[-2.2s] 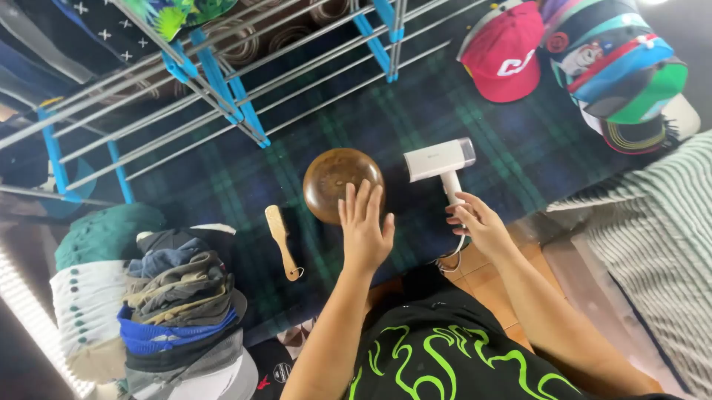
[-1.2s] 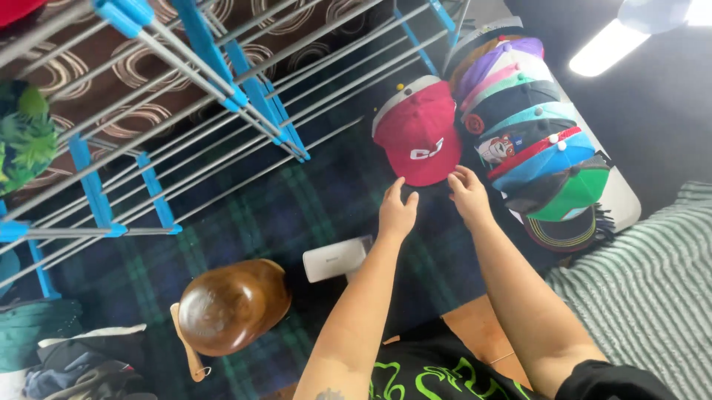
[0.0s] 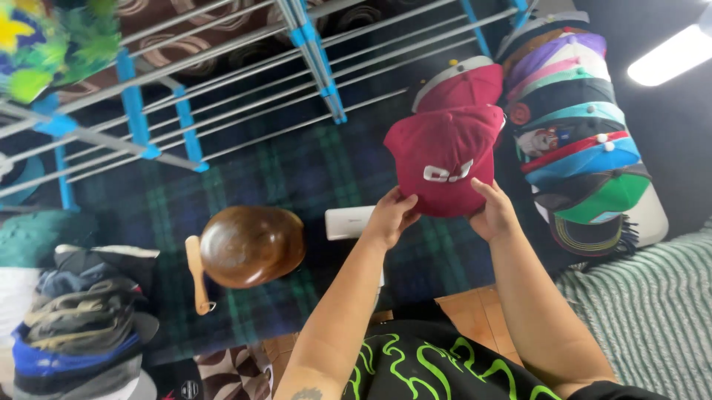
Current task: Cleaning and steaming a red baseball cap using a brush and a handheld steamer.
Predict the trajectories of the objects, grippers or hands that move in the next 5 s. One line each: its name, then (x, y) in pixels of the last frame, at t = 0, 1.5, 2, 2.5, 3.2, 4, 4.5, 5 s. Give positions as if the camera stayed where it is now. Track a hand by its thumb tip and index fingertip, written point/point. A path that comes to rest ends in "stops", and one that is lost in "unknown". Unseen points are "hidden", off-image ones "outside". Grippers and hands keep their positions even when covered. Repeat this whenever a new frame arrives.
red CJ baseball cap: (444, 156) (238, 240) (257, 234) (244, 247) (236, 259) (242, 257) (239, 257) (248, 253)
left hand: (418, 194)/(415, 183) (149, 257)/(159, 240) (209, 216)/(209, 210) (177, 257)/(179, 243) (203, 279)/(186, 266) (197, 242)/(201, 227) (215, 229)/(205, 215) (204, 229)/(205, 217)
right hand: (471, 176)/(472, 163) (288, 233)/(289, 216) (296, 246)/(299, 232) (290, 274)/(296, 262) (252, 264)/(261, 222) (249, 248)/(254, 221) (238, 233)/(232, 214) (244, 225)/(243, 204)

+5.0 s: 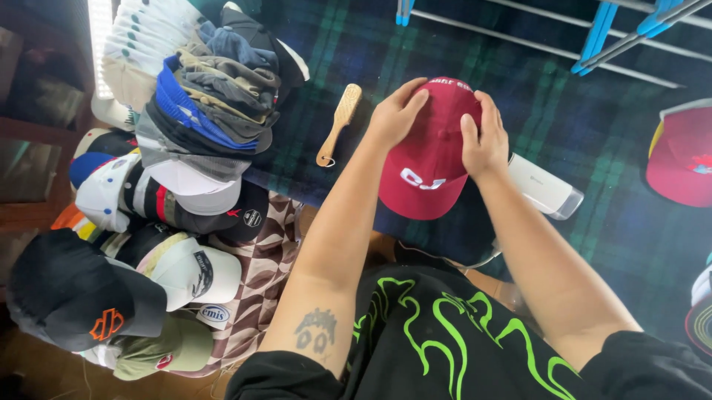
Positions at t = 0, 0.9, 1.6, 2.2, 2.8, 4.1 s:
left hand: (426, 93)/(425, 80) (430, 136)/(412, 103) (395, 195)/(386, 172) (387, 189)/(376, 164) (420, 154)/(409, 128) (345, 150)/(336, 134)
right hand: (467, 116)/(476, 94) (472, 142)/(488, 119) (445, 142)/(452, 112) (451, 122)/(455, 95) (425, 137)/(435, 102) (433, 218)/(446, 198)

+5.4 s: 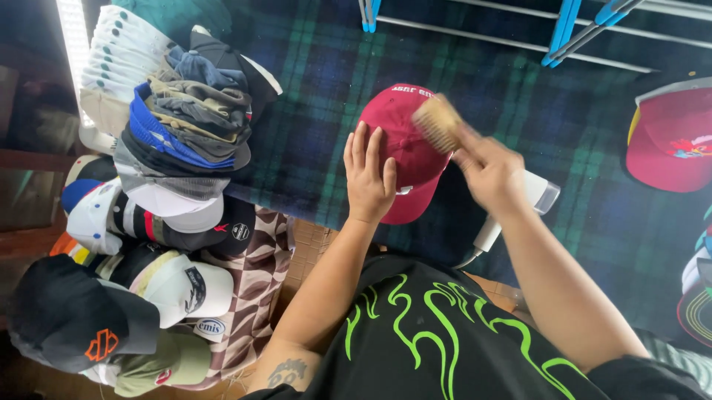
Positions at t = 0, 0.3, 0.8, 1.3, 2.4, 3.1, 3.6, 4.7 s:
wooden brush: (447, 133) (455, 134) (464, 170) (445, 117) (389, 92) (358, 85) (357, 110) (460, 99)
left hand: (390, 159)/(379, 130) (391, 159)/(380, 130) (392, 160)/(381, 131) (393, 160)/(382, 130) (384, 163)/(349, 138) (360, 172)/(348, 145) (349, 188)/(348, 164) (351, 164)/(355, 159)
right hand: (454, 154)/(457, 130) (458, 155)/(463, 129) (463, 184)/(473, 162) (462, 140)/(459, 111) (419, 97)/(395, 84) (369, 75)/(367, 73) (360, 61)/(368, 59) (480, 105)/(477, 99)

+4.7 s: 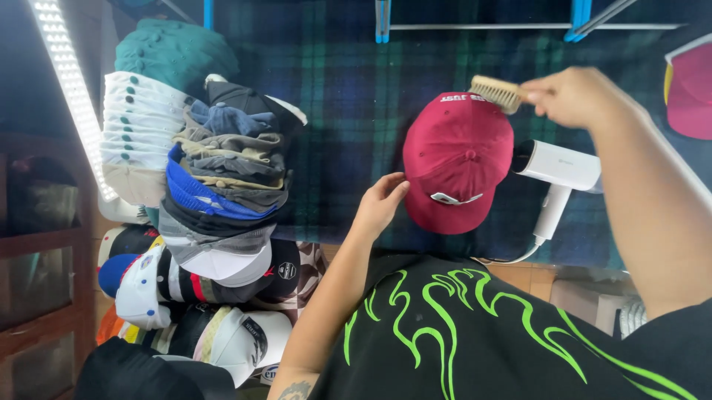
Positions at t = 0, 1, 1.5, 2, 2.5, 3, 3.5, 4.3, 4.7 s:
red CJ baseball cap: (457, 159) (448, 163) (444, 159) (445, 159) (447, 162) (440, 184) (439, 176) (455, 156) (451, 155)
wooden brush: (507, 93) (524, 164) (511, 172) (510, 140) (459, 137) (384, 151) (394, 188) (521, 117) (498, 221)
left hand: (408, 184)/(405, 176) (417, 184)/(416, 185) (413, 192)/(416, 194) (411, 199)/(417, 199) (401, 208)/(410, 206) (394, 215)/(408, 213) (391, 215)/(404, 210) (414, 215)/(417, 216) (418, 213)/(419, 212)
right hand: (531, 96)/(522, 89) (521, 187)/(533, 162) (512, 192)/(522, 163) (524, 170)/(521, 151) (500, 153)/(471, 137) (408, 145)/(415, 152) (392, 206)/(402, 169) (541, 141)/(534, 121) (493, 236)/(512, 212)

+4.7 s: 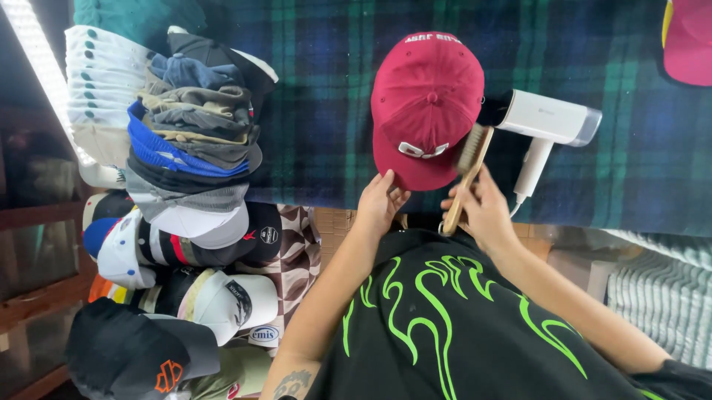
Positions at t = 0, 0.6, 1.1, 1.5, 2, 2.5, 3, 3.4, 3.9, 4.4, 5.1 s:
wooden brush: (468, 172) (458, 175) (438, 208) (473, 160) (377, 146) (384, 183) (403, 198) (451, 187) (478, 146) (480, 138) (468, 189)
left hand: (393, 170)/(395, 170) (396, 171)/(400, 169) (392, 168)/(396, 166) (391, 170)/(395, 167) (360, 163)/(396, 170) (339, 162)/(382, 159) (337, 166)/(378, 171) (345, 157)/(381, 167) (381, 166)/(383, 176) (384, 166)/(386, 174) (371, 165)/(375, 164)
right hand: (461, 187)/(485, 163) (452, 183)/(474, 162) (424, 232)/(442, 204) (457, 182)/(475, 157) (383, 173)/(369, 145) (387, 210)/(385, 197) (410, 232)/(401, 222) (442, 217)/(448, 212) (464, 169)/(484, 146) (465, 161)/(483, 138) (462, 216)/(474, 191)

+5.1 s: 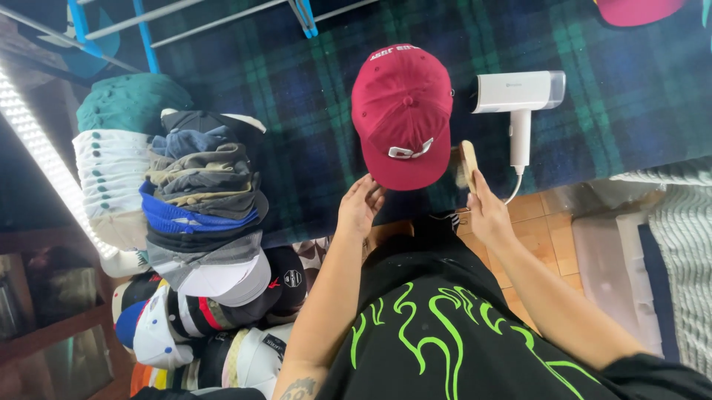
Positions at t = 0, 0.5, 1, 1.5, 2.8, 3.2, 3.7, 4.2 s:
red CJ baseball cap: (402, 114) (398, 116) (414, 99) (418, 93) (422, 83) (422, 84) (419, 89) (411, 98)
wooden brush: (468, 173) (484, 137) stops
white handheld steamer: (518, 96) (519, 93) (514, 86) (503, 65) (477, 12) outside outside (369, 8)
left hand: (370, 176)/(373, 175) (372, 179)/(369, 173) (438, 91)/(431, 65) (432, 70)/(413, 49) (434, 70)/(417, 45) (434, 70)/(412, 47) (427, 88)/(375, 70) (410, 101)/(356, 88)
right hand: (470, 198)/(474, 171) (516, 146)/(518, 123) (501, 122)/(510, 122) (503, 117)/(508, 101) (502, 49)/(492, 33) (502, 21)/(489, 7) (481, 3)/outside (434, 24)/outside

